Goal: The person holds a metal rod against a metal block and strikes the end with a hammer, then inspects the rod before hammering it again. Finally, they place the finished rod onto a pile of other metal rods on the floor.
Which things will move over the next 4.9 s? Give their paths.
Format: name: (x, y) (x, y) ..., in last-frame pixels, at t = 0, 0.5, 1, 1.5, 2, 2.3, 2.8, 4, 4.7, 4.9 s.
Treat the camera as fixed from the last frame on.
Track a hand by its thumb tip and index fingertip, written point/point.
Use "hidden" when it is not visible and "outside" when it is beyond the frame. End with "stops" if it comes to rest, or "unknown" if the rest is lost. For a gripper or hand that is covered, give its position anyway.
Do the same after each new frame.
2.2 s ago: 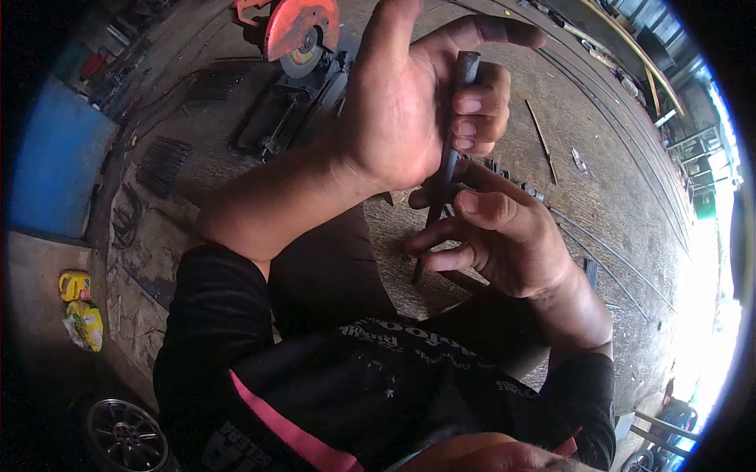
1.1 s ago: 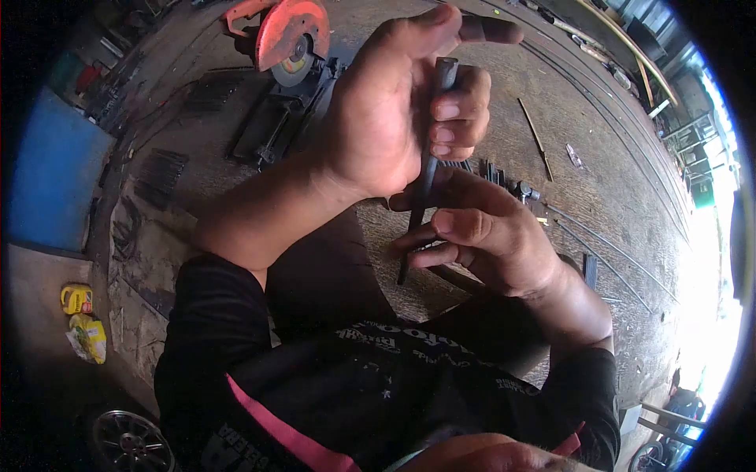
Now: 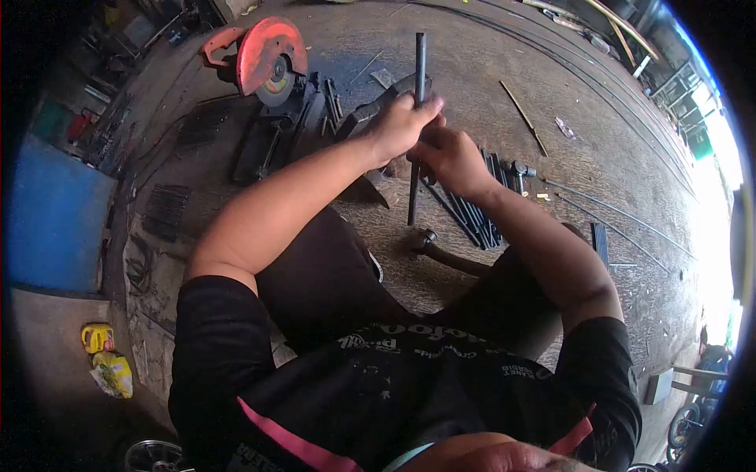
short dark metal rod: (417, 130) (393, 87) (384, 92) (386, 90) (387, 90) (386, 89) (392, 91) stops
ball-peen hammer with wooden handle: (449, 258) (440, 253) (427, 235) (436, 75) (428, 62) (424, 1) (448, 15) (445, 63) (433, 16) (425, 12)
left hand: (437, 93)/(443, 102) (388, 88)/(379, 93) (377, 91)/(371, 102) (379, 91)/(370, 105) (382, 92)/(373, 102) (382, 89)/(371, 105) (385, 90)/(376, 106) stops
right hand: (411, 144)/(415, 151) (413, 247)/(419, 241) (422, 247)/(431, 240) (424, 35)/(425, 59) (417, 24)/(427, 53) outside outside (436, 15)/(444, 49) outside outside

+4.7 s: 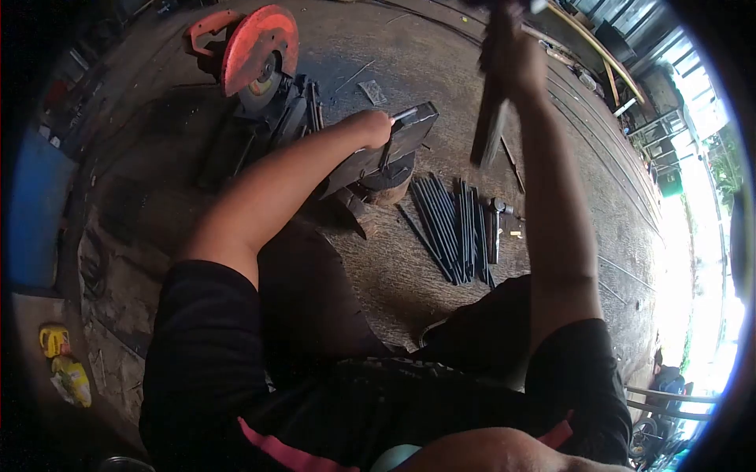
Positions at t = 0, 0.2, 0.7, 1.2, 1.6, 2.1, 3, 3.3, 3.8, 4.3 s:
ball-peen hammer with wooden handle: (499, 73) (501, 72) (517, 73) (484, 129) (463, 126) (510, 83) (461, 126) (476, 118) (459, 156) (494, 82)
left hand: (394, 125)/(378, 132) (393, 123)/(378, 131) (397, 125)/(381, 127) (398, 134)/(386, 131) (389, 125)/(379, 122) (395, 122)/(378, 125) (393, 126)/(382, 126) (377, 125)/(367, 123) (393, 129)/(377, 129) (397, 122)/(381, 126)
right hand: (486, 22)/(493, 41) (500, 1)/(493, 29) (496, 6)/(500, 38) (476, 69)/(470, 105) (458, 72)/(455, 96) (514, 10)/(493, 41) (440, 79)/(457, 97) (459, 61)/(461, 93) (442, 101)/(443, 136) (510, 18)/(489, 42)

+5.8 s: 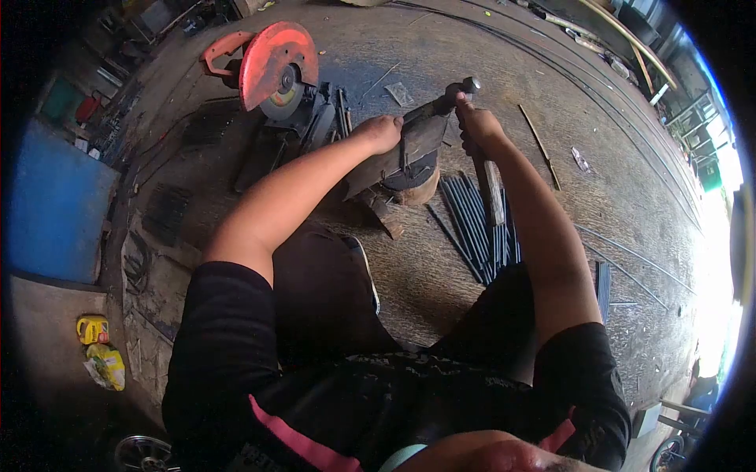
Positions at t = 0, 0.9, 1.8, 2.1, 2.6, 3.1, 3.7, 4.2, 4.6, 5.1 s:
ball-peen hammer with wooden handle: (481, 146) (482, 148) (481, 148) (481, 148) (478, 91) (490, 77) (502, 70) (484, 112) (463, 150) (469, 121)
right hand: (458, 96)/(462, 128) (456, 95)/(462, 127) (453, 96)/(464, 133) (454, 96)/(463, 131) (474, 40)/(467, 62) (499, 20)/(481, 44) (522, 9)/(492, 31) (471, 49)/(468, 81) (442, 94)/(455, 123) (450, 72)/(463, 91)

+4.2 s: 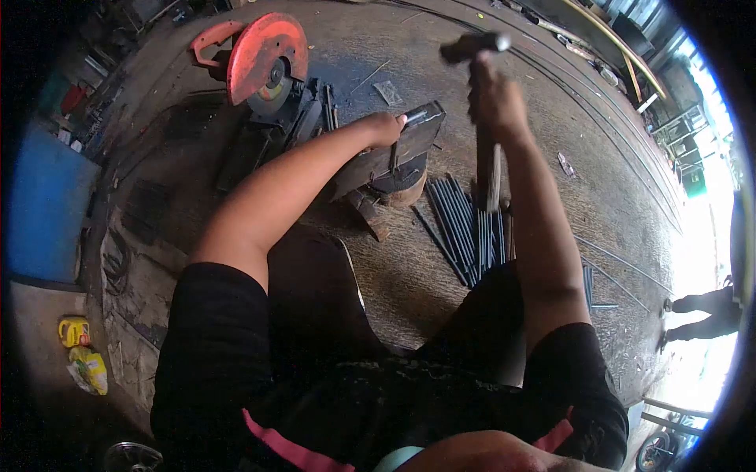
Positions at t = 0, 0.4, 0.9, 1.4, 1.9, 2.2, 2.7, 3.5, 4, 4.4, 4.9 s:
ball-peen hammer with wooden handle: (486, 120) (458, 156) (468, 127) (484, 99) (464, 152) (495, 97) (480, 127) (502, 81) (487, 109) (466, 155) (463, 155)
left hand: (407, 116)/(386, 140) (403, 116)/(388, 125) (406, 124)/(390, 127) (407, 123)/(392, 124) (400, 122)/(387, 125) (403, 126)/(390, 126) (403, 123)/(391, 122) (401, 124)/(389, 125) (403, 124)/(393, 124) (397, 126)/(388, 126) (395, 128)/(389, 126)
right hand: (480, 55)/(471, 87) (441, 98)/(450, 127) (453, 76)/(462, 96) (502, 36)/(479, 54) (453, 93)/(448, 125) (510, 32)/(487, 62) (473, 64)/(470, 97) (518, 28)/(488, 49) (480, 52)/(480, 73) (447, 101)/(447, 137) (445, 98)/(455, 125)

